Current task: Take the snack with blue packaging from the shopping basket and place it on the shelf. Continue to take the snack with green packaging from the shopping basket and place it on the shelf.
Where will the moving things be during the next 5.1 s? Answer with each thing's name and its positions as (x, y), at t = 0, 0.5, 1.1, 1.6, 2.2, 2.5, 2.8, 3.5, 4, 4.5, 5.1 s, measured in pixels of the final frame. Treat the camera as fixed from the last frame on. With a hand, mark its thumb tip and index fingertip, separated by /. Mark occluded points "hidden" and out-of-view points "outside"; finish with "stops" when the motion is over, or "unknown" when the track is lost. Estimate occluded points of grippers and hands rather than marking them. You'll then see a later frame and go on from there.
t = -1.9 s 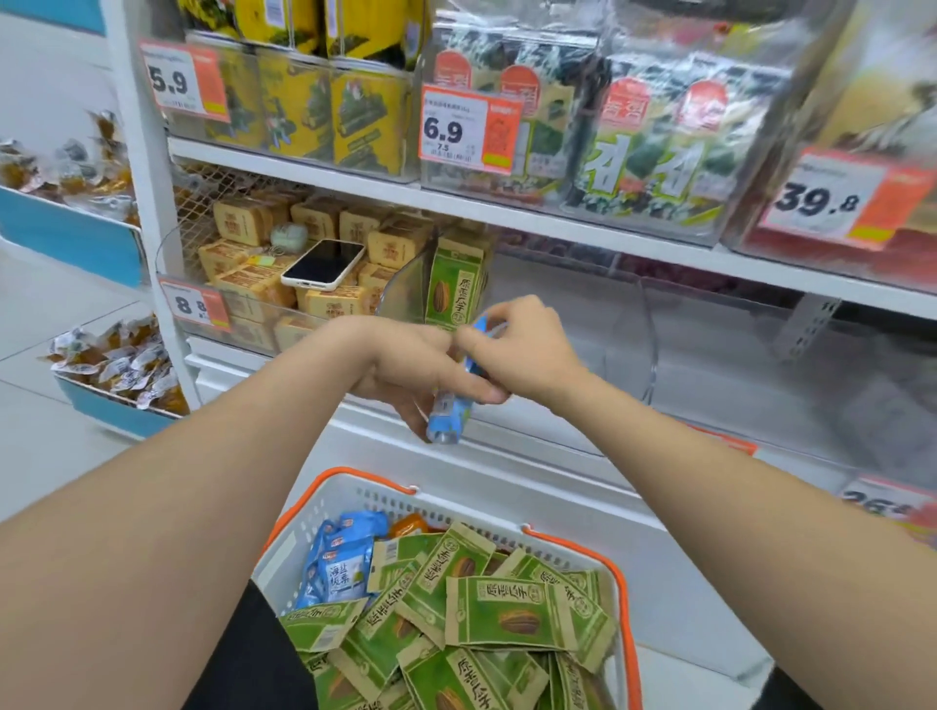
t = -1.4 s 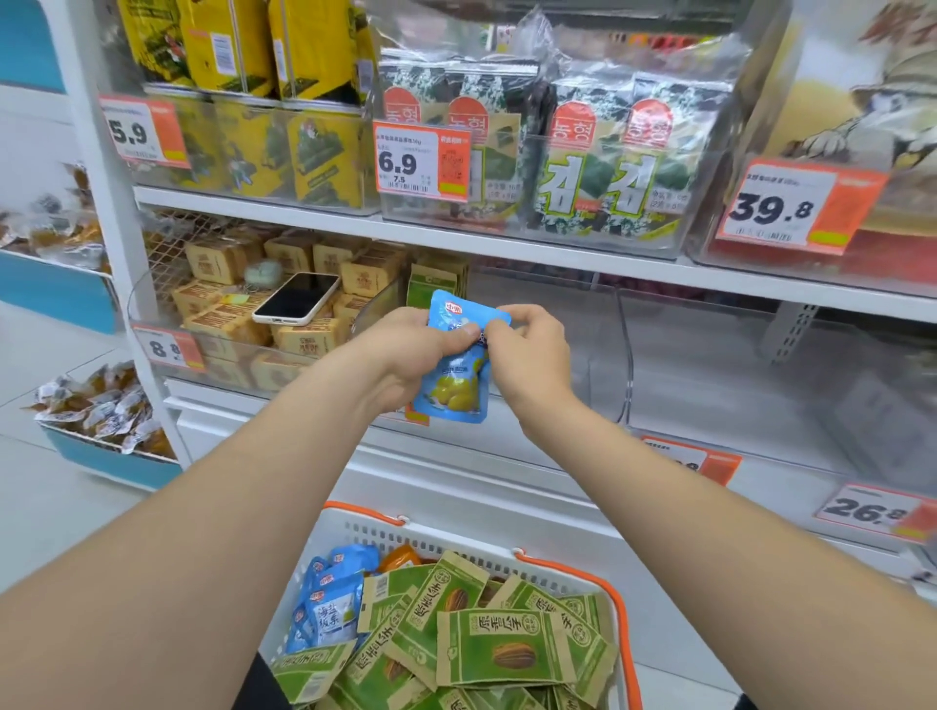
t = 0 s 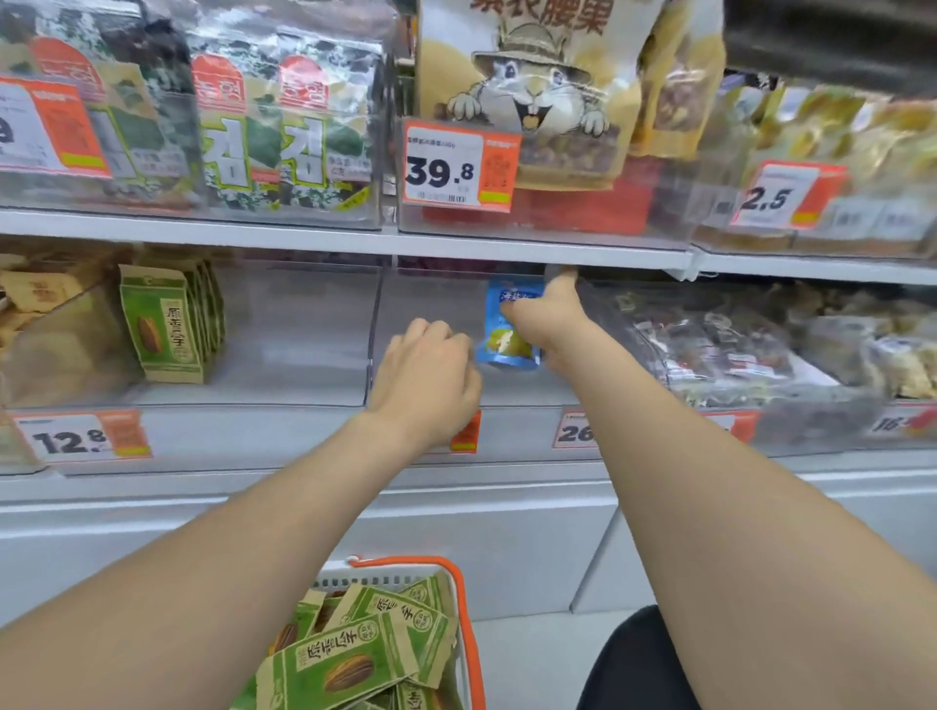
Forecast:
blue snack pouch: (512, 325) (545, 331) (530, 329) (538, 319) (551, 320) stops
green sunflower seed packet: (287, 630) (287, 630) (287, 630) (287, 630) (287, 630) (287, 630) (287, 630) (384, 650) (380, 649) (357, 589) (331, 562)
left hand: (463, 366)/(460, 369) (505, 385)/(484, 408) (501, 385)/(484, 411) (501, 387)/(483, 414) (498, 375)/(474, 400) (482, 375)/(482, 383) (370, 532)/(368, 534) (235, 682)/(269, 674) (337, 661)/(314, 688) (334, 679)/(328, 602) (277, 516)/(322, 540)
right hand: (501, 310)/(537, 287) (559, 319)/(560, 287) (550, 344)/(543, 290) (546, 341)/(528, 313) (537, 367)/(539, 362) (516, 347)/(516, 341) (389, 405)/(411, 403) outside/(342, 639) outside/(352, 619) (324, 608)/(352, 653) (330, 531)/(322, 575)

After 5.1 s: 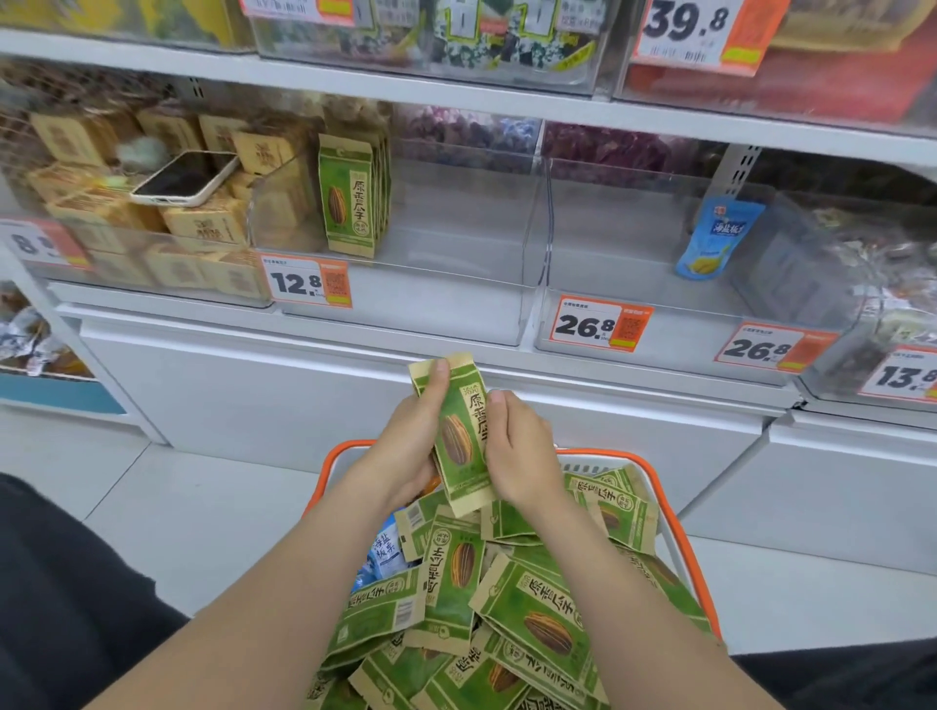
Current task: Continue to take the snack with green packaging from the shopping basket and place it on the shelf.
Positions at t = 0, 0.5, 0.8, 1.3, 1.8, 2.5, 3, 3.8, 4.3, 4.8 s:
green sunflower seed packet: (458, 433) (416, 309) (364, 236) (353, 203) (349, 202) (342, 230) (336, 255) (336, 255) (336, 255) hidden
green sunflower seed packet: (452, 575) (452, 575) (452, 575) (452, 575) (452, 575) (452, 575) (452, 575) (449, 564) (423, 406) (425, 313)
left hand: (450, 371)/(480, 402) (363, 213)/(399, 271) (305, 156)/(331, 203) (294, 221)/(275, 176) (296, 240)/(293, 199) (328, 241)/(327, 220) (355, 407)/(361, 414) (407, 429)/(435, 433) (442, 349)/(420, 394) (418, 235)/(408, 282)
right hand: (495, 392)/(484, 427) (418, 259)/(418, 272) (345, 192)/(365, 187) (356, 200)/(377, 185) (352, 213)/(382, 203) (376, 260)/(377, 263) (433, 501)/(422, 496) (431, 556)/(432, 507) (439, 376)/(443, 378) (459, 299)/(455, 313)

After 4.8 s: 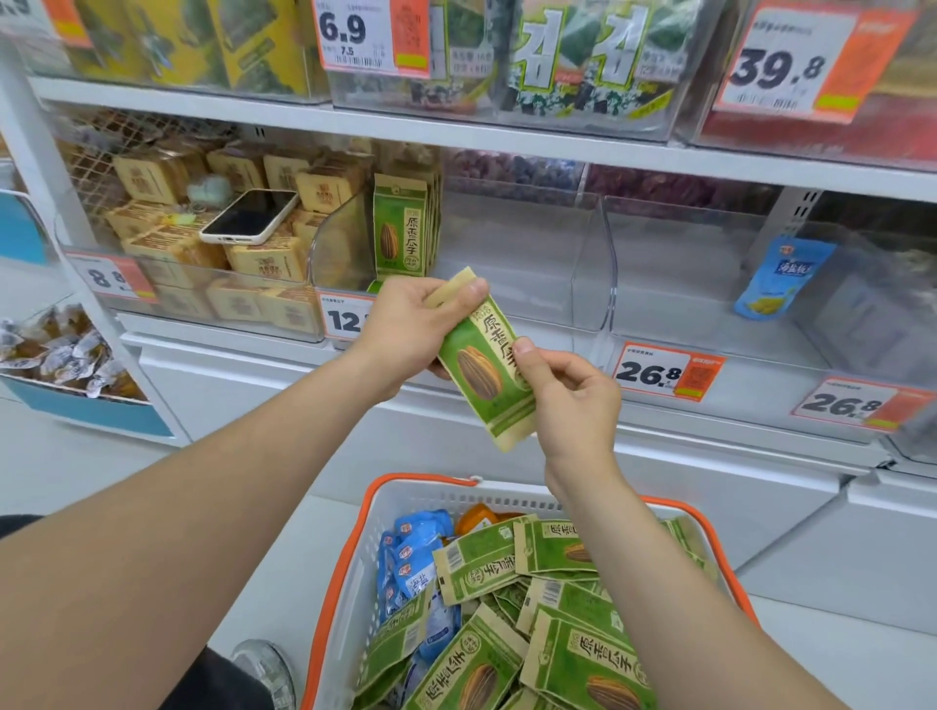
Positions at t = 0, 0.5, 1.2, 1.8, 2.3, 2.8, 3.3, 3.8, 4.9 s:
green sunflower seed packet: (486, 360) (480, 323) (387, 265) (387, 272) (399, 231) (394, 228) (400, 236) (389, 235) (389, 235)
left hand: (483, 281)/(468, 326) (440, 258)/(448, 276) (331, 268)/(345, 247) (345, 261)/(349, 244) (336, 262)/(349, 245) (339, 263)/(346, 243) (339, 263)/(345, 240) (387, 258)/(375, 248) (470, 492)/(475, 495)
right hand: (522, 346)/(517, 360) (446, 326)/(484, 301) (390, 280)/(389, 272) (383, 301)/(378, 287) (388, 261)/(424, 214) (355, 228)/(377, 230) (359, 223)/(386, 237) (419, 251)/(429, 272) (492, 596)/(488, 529)

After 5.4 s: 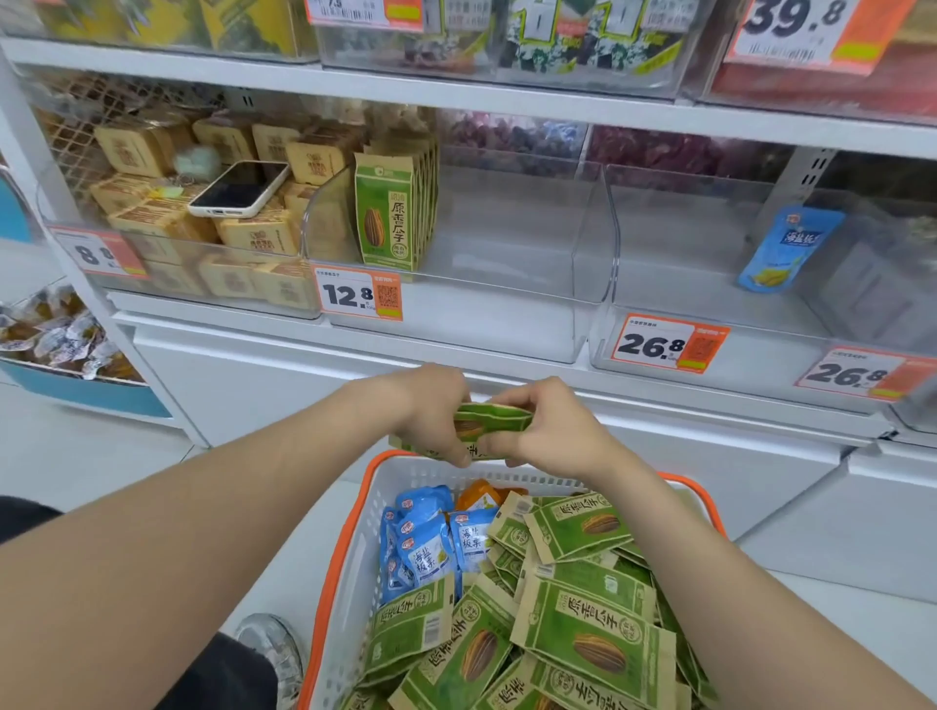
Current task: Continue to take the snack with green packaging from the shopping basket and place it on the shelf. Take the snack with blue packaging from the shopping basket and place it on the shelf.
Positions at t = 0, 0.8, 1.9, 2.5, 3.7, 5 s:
green sunflower seed packet: (476, 427) (484, 313) (401, 200) (380, 216) stops
blue snack pouch: (425, 509) (425, 509) (425, 509) (425, 509) (425, 509) (484, 406)
left hand: (472, 463)/(451, 437) (447, 252)/(485, 293) (327, 278)/(328, 242) (321, 273)/(329, 248) (377, 409)/(355, 411) (538, 467)/(504, 400)
right hand: (480, 446)/(478, 426) (517, 294)/(519, 291) (420, 196)/(428, 196) (391, 225)/(408, 228) (436, 400)/(436, 405) (550, 372)/(541, 340)

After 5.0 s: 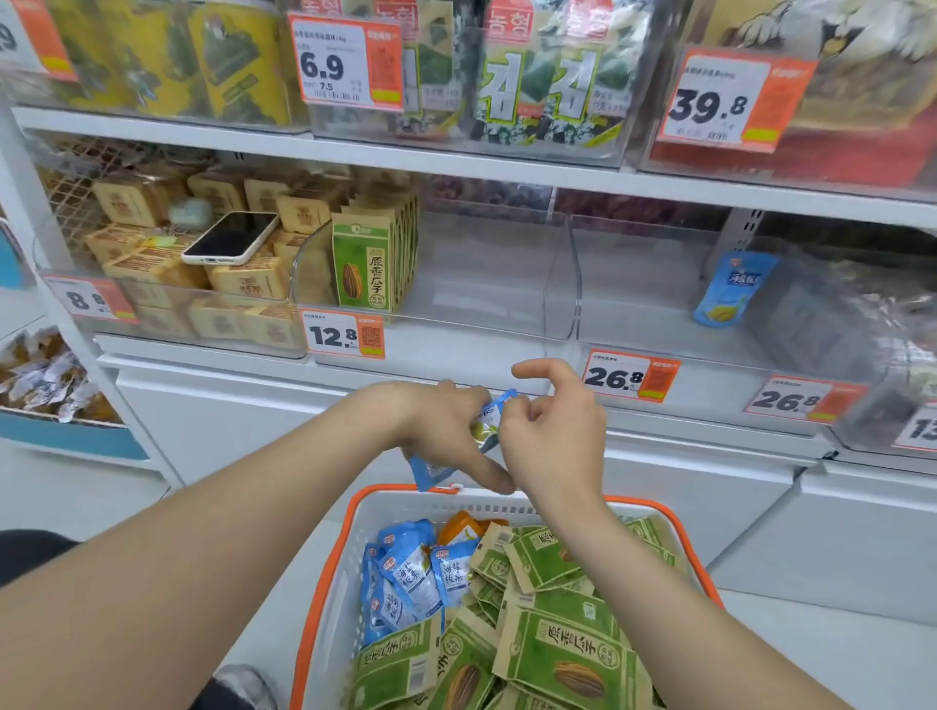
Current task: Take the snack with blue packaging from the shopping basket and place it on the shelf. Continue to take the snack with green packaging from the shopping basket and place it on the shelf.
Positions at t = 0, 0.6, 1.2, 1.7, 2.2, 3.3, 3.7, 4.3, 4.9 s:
blue snack pouch: (466, 436) (560, 316) (725, 310) (744, 307) (760, 294) (744, 293) stops
green sunflower seed packet: (545, 556) (545, 556) (545, 556) (545, 556) (545, 556) (545, 556) (545, 556) (558, 552) (500, 447)
left hand: (515, 492)/(484, 430) (580, 317)/(565, 299) (689, 315)/(683, 313) (738, 346)/(666, 377) (740, 343)/(672, 379) (650, 401)/(624, 402) (549, 501)/(536, 499) (529, 493)/(529, 504) (487, 425)/(489, 450)
right hand: (525, 403)/(516, 374) (600, 280)/(603, 262) (720, 292)/(737, 269) (776, 316)/(778, 270) (739, 340)/(738, 331) (693, 323)/(718, 344) (628, 546)/(628, 535) (593, 571)/(571, 526) (478, 445)/(505, 454)

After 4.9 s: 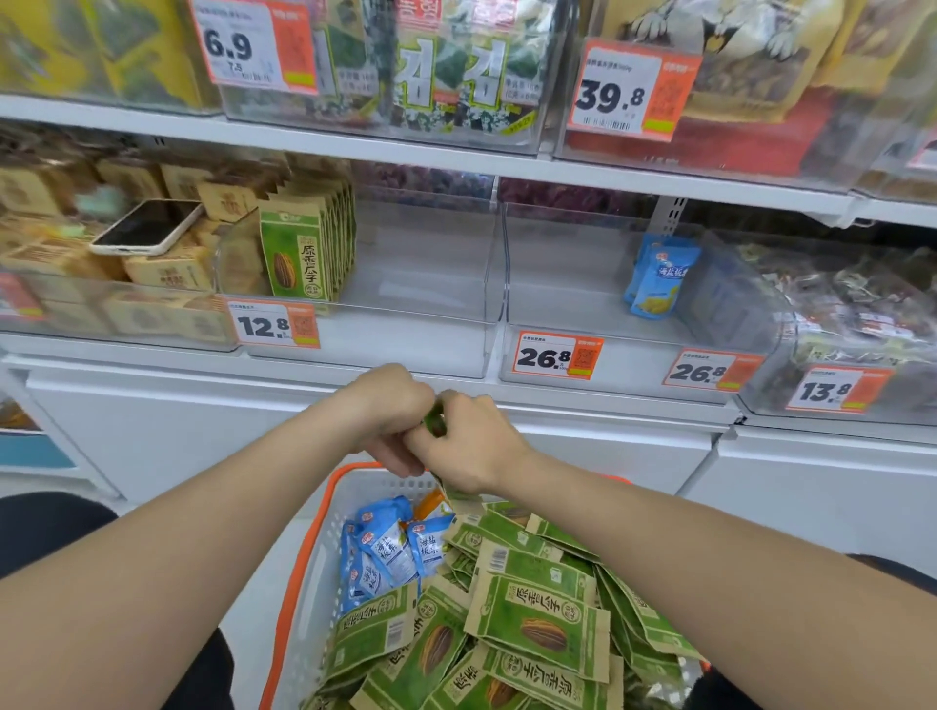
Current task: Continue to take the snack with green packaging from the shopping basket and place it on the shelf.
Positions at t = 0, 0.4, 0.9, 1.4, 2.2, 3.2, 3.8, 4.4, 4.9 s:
green sunflower seed packet: (439, 432) (378, 369) (357, 300) (340, 226) (279, 251) (286, 255) stops
green sunflower seed packet: (553, 533) (553, 533) (553, 533) (553, 533) (553, 533) (553, 533) (485, 525) (455, 508) (366, 399)
left hand: (417, 409)/(419, 433) (364, 308)/(369, 325) (313, 235)/(339, 258) (250, 240)/(260, 217) (255, 284)/(267, 240) (373, 417)/(370, 422) (423, 495)/(419, 496) (395, 474)/(383, 488) (376, 343)/(357, 395)
right hand: (407, 429)/(436, 436) (395, 329)/(402, 310) (377, 262)/(384, 281) (351, 202)/(376, 211) (291, 247)/(323, 243) (423, 396)/(421, 393) (505, 523)/(484, 518) (451, 507)/(462, 488) (373, 373)/(386, 380)

